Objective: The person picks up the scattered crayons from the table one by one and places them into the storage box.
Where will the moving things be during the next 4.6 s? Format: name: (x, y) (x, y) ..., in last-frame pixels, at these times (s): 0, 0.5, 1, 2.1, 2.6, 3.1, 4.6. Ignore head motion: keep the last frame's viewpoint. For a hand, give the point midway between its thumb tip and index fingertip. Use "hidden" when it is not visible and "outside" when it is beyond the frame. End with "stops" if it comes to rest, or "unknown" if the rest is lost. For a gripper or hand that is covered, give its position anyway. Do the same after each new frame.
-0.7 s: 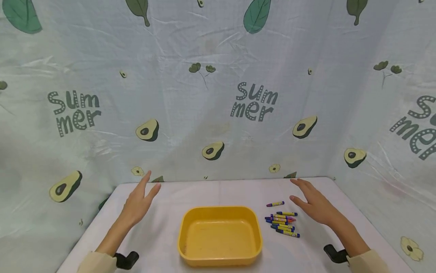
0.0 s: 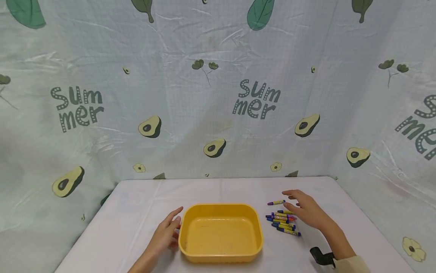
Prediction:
yellow plastic storage box: (221, 232) (221, 232) (222, 232) (223, 230) (222, 224) stops
left hand: (178, 211) (181, 212) (185, 214) (186, 213) (187, 207) stops
right hand: (278, 198) (278, 207) (278, 205) (279, 207) (280, 208) (278, 213) (278, 214)

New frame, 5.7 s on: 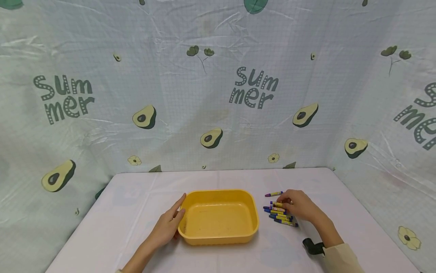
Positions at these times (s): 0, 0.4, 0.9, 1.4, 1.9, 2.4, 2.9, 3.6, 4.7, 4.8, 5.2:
light purple crayon: (280, 205) (279, 200) (274, 193) (246, 189) (224, 199) (216, 206) (217, 210) stops
right hand: (276, 205) (275, 200) (271, 195) (243, 191) (220, 199) (210, 207) (211, 210) (233, 194) (280, 204) stops

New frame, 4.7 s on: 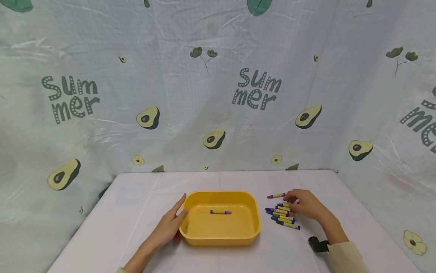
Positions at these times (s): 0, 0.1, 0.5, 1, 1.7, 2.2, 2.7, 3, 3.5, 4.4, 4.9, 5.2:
blue crayon: (287, 205) (287, 205) (287, 207) (287, 202) (266, 199) (241, 199) (224, 203) (220, 206) (217, 213) (222, 216) stops
right hand: (283, 204) (282, 205) (283, 207) (283, 202) (262, 200) (237, 201) (218, 202) (213, 208) (209, 213) (213, 213) (223, 205) (250, 197)

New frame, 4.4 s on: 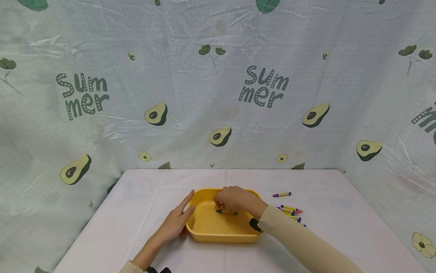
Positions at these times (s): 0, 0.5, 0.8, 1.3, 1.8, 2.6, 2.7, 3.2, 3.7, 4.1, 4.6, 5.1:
coral red crayon: (289, 210) (289, 210) (289, 210) (289, 210) (289, 210) (289, 204) (289, 204) (286, 202) (285, 200) (284, 199) (270, 192) (241, 188)
right hand: (219, 210) (229, 201) (256, 194) (284, 204) (283, 207) (283, 206) (282, 206) (282, 204) (281, 202) (279, 201) (267, 193) (238, 190)

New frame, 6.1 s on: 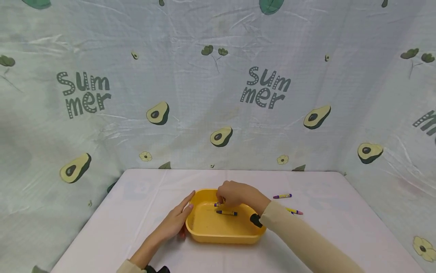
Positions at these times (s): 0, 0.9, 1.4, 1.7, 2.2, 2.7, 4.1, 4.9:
pink crayon: (294, 211) (294, 211) (294, 211) (294, 211) (294, 211) (290, 210) (289, 204) (267, 193)
right hand: (219, 206) (223, 205) (251, 196) (271, 201) (286, 208) (288, 210) (284, 205) (263, 194)

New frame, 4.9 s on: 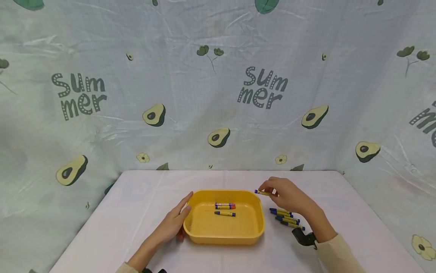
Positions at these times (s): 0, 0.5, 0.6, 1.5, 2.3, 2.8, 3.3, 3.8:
pink crayon: (265, 193) (238, 186) (233, 187) (221, 214) (224, 217) stops
right hand: (261, 194) (235, 189) (229, 189) (216, 213) (218, 207) (252, 196) (278, 204) (288, 219)

